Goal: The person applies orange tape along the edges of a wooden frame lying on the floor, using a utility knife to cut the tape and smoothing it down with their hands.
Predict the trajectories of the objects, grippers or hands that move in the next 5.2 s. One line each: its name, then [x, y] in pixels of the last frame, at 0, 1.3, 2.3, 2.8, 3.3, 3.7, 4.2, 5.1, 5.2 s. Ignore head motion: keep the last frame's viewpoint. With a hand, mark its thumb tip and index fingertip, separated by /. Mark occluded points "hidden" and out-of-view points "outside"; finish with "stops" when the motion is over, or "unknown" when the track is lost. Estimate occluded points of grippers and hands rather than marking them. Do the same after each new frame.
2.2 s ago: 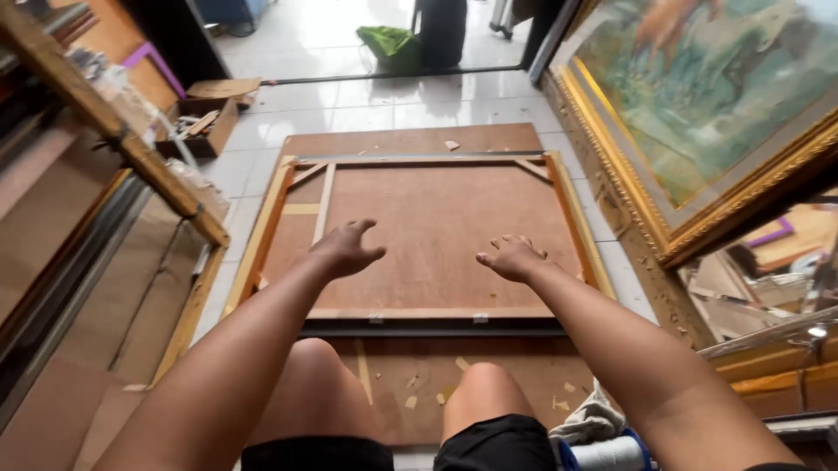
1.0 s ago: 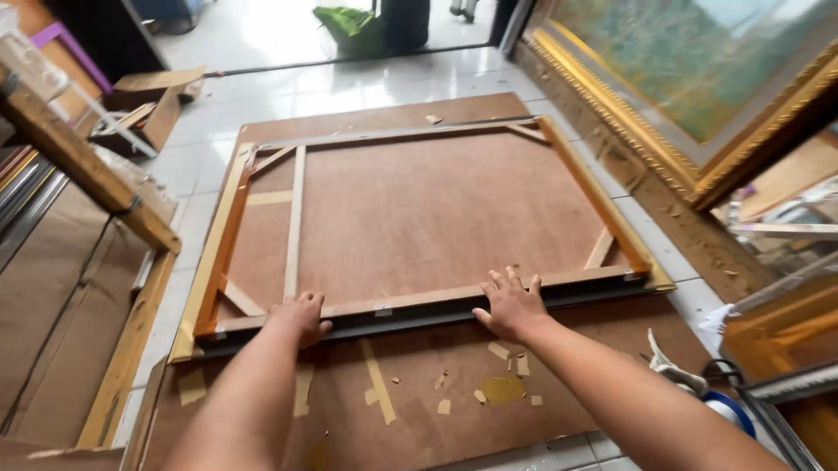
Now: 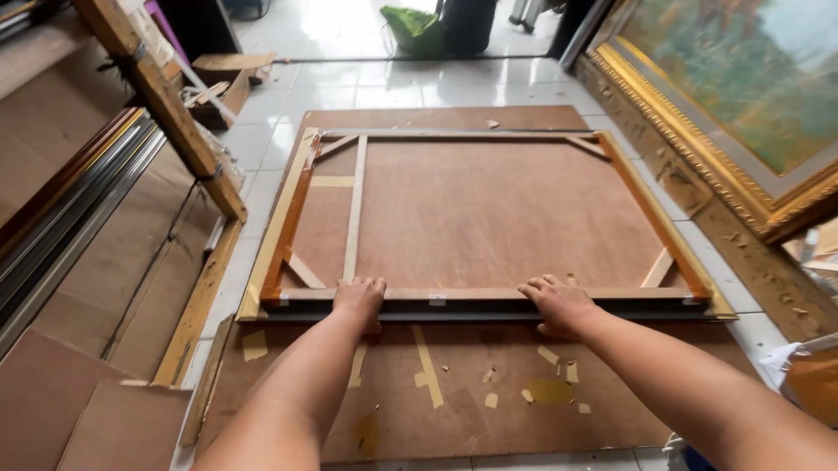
large wooden picture frame: [471, 213] [462, 248] [431, 265] [431, 265] [431, 265] [431, 265] [431, 265] [456, 245] [455, 246]
orange tape roll: hidden hidden outside [261, 401] [498, 320] [470, 312] [432, 305] stops
left hand: [379, 330]/[378, 287] [364, 374]/[373, 327] outside [285, 379]/[281, 379] [485, 350]/[495, 323] [463, 349]/[468, 328] [422, 332]/[428, 311] [417, 325]/[428, 304] [422, 331]/[434, 308]
right hand: [540, 328]/[521, 289] [519, 359]/[507, 319] outside [258, 374]/[247, 363] [485, 321]/[494, 304] [472, 327]/[473, 287] [458, 327]/[467, 299] [473, 379]/[452, 338] [470, 382]/[452, 340]

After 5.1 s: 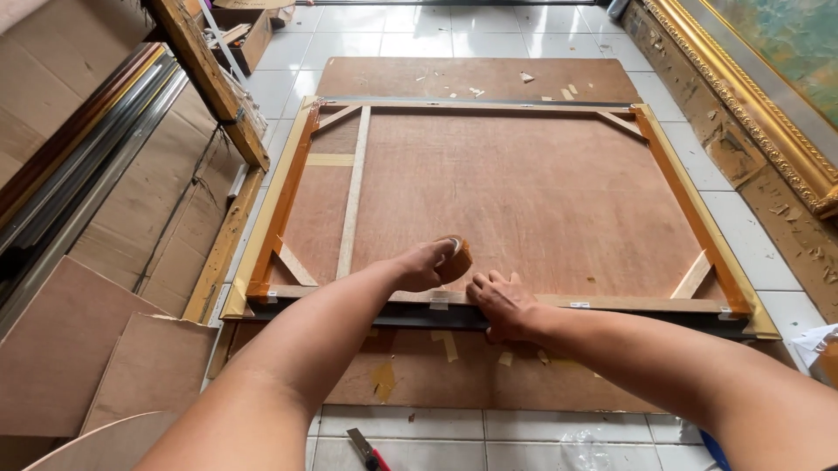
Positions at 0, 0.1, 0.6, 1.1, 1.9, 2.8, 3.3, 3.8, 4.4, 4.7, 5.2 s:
orange tape roll: [452, 259] [456, 263] [470, 270] [519, 276] [459, 295] [542, 315] [541, 313] [528, 305] [520, 304] [522, 312] [526, 314]
left hand: [440, 280]/[452, 260] [445, 286]/[458, 264] [455, 297]/[467, 274] [502, 303]/[514, 284] [446, 308]/[449, 285] [552, 338]/[546, 316] [558, 337]/[550, 301] [548, 316]/[544, 301] [535, 324]/[509, 313] [539, 331]/[516, 322] [544, 335]/[520, 326]
right hand: [493, 336]/[474, 295] [490, 338]/[474, 297] [488, 271]/[487, 248] [538, 262]/[540, 260] [636, 250]/[631, 251] [782, 324]/[793, 307] [775, 326]/[783, 323] [776, 300]/[773, 302] [758, 328]/[769, 312] [759, 327]/[770, 318] [761, 328]/[773, 319]

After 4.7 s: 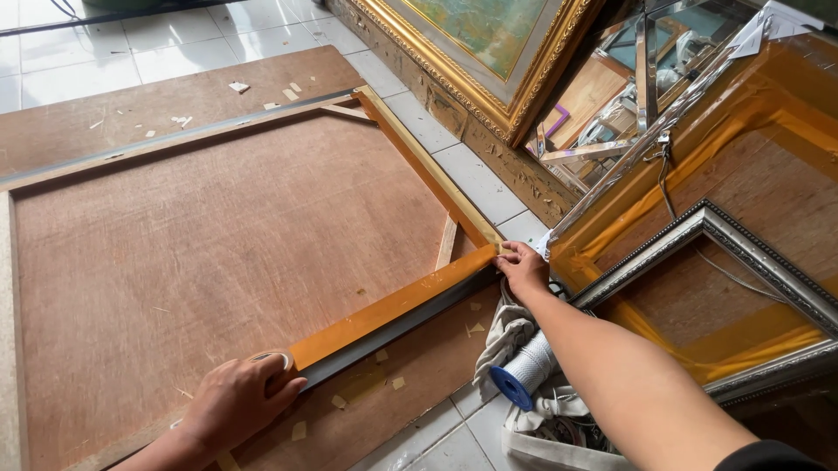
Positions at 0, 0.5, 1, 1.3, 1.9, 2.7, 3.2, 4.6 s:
left hand: [300, 382]/[266, 390] [308, 382]/[275, 390] [305, 383]/[273, 391] [302, 379]/[270, 390] [288, 360]/[252, 377] [289, 368]/[273, 351] [287, 369]/[271, 351] [307, 411]/[281, 406]
right hand: [496, 259]/[501, 247] [498, 259]/[502, 247] [496, 260]/[502, 247] [496, 257]/[498, 250] [486, 246]/[491, 255] [485, 247]/[491, 254] [485, 244]/[491, 253] [496, 256]/[498, 256]

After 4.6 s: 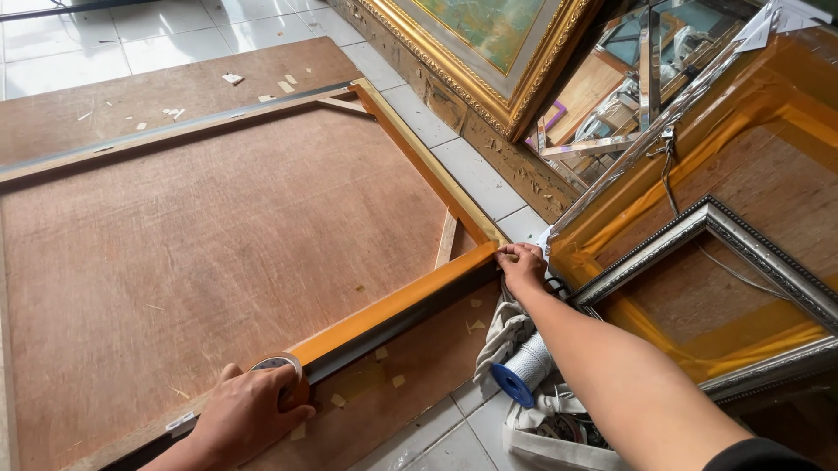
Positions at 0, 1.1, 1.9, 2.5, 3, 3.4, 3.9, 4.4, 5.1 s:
orange tape roll: [279, 381] [270, 382] outside outside outside outside outside outside outside
left hand: [307, 412]/[281, 407] [301, 414]/[267, 418] outside outside outside outside outside outside outside
right hand: [496, 254]/[498, 253] [498, 261]/[507, 248] [489, 224]/[492, 198] [48, 425]/[13, 417] outside outside/[104, 452] outside/[8, 466] outside outside

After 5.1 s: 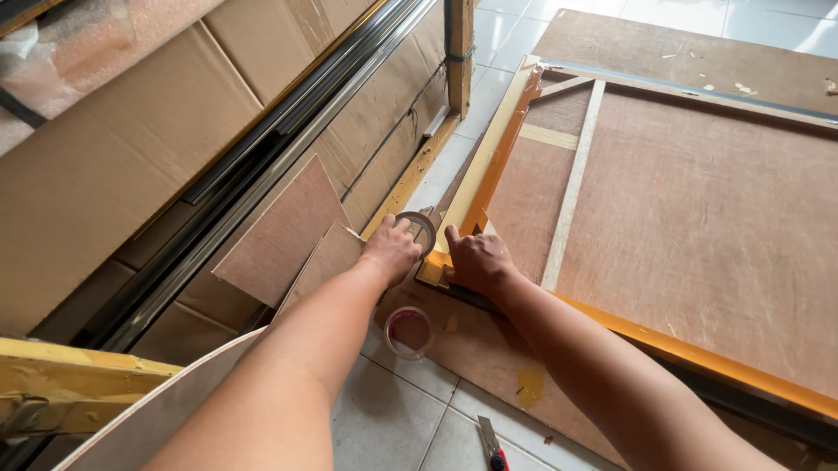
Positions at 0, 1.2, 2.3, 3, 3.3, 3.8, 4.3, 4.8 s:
orange tape roll: [412, 234] [414, 257] [427, 256] [421, 261] [421, 261] [477, 338] [523, 365] [523, 365]
red utility knife: [495, 451] outside [442, 325] [448, 306] [453, 300] [502, 271] [501, 290] [492, 297]
left hand: [408, 257]/[410, 254] [487, 381]/[477, 360] [409, 281]/[434, 243] [414, 286]/[430, 249] [413, 288]/[430, 250] [471, 373]/[501, 322] [453, 311]/[447, 277] [437, 265]/[442, 240]
right hand: [441, 272]/[454, 241] [479, 466]/[507, 442] [442, 322]/[434, 314] [450, 308]/[438, 310] [452, 300]/[441, 297] [507, 264]/[498, 252] [503, 287]/[499, 279] [497, 295]/[490, 286]

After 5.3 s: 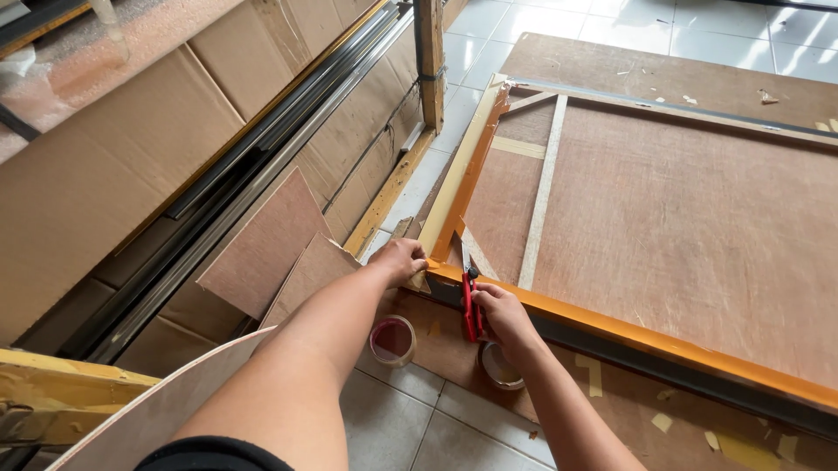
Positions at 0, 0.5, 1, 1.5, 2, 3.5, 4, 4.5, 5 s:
red utility knife: [469, 301] [464, 298] [467, 234] [449, 235] [451, 232] [451, 233] [457, 226] stops
right hand: [472, 296]/[468, 288] [466, 295]/[462, 288] [453, 258]/[463, 249] [444, 258]/[450, 248] [445, 255]/[449, 244] [437, 250]/[439, 240] [441, 245]/[443, 234] [443, 255]/[444, 241] [440, 254]/[445, 242]

